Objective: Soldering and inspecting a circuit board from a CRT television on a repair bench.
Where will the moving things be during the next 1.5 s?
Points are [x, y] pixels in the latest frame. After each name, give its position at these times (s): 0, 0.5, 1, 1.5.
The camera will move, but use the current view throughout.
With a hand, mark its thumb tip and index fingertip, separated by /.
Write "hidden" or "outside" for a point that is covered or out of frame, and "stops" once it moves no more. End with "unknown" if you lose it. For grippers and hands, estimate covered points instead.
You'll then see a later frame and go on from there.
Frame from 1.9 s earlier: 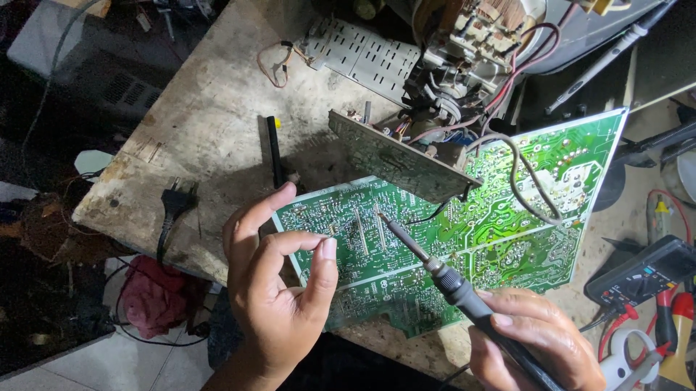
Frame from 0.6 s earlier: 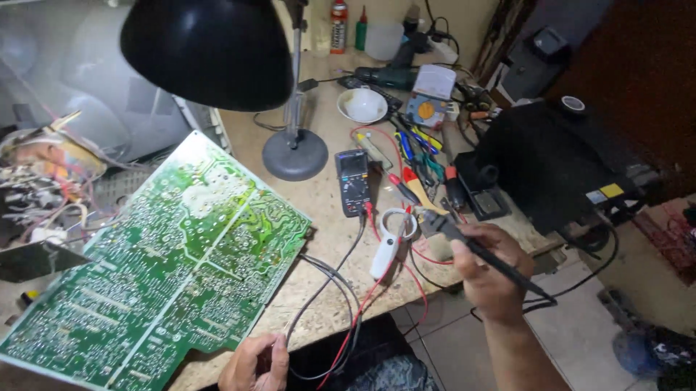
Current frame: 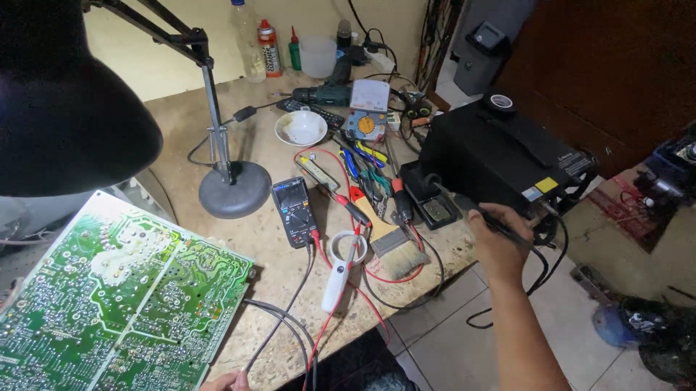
black soldering iron: [475, 211] [457, 197] [444, 190] [443, 193]
right hand: [476, 213]/[478, 209] [452, 197]/[453, 196] [440, 189]/[441, 188] [439, 231]/[451, 213]

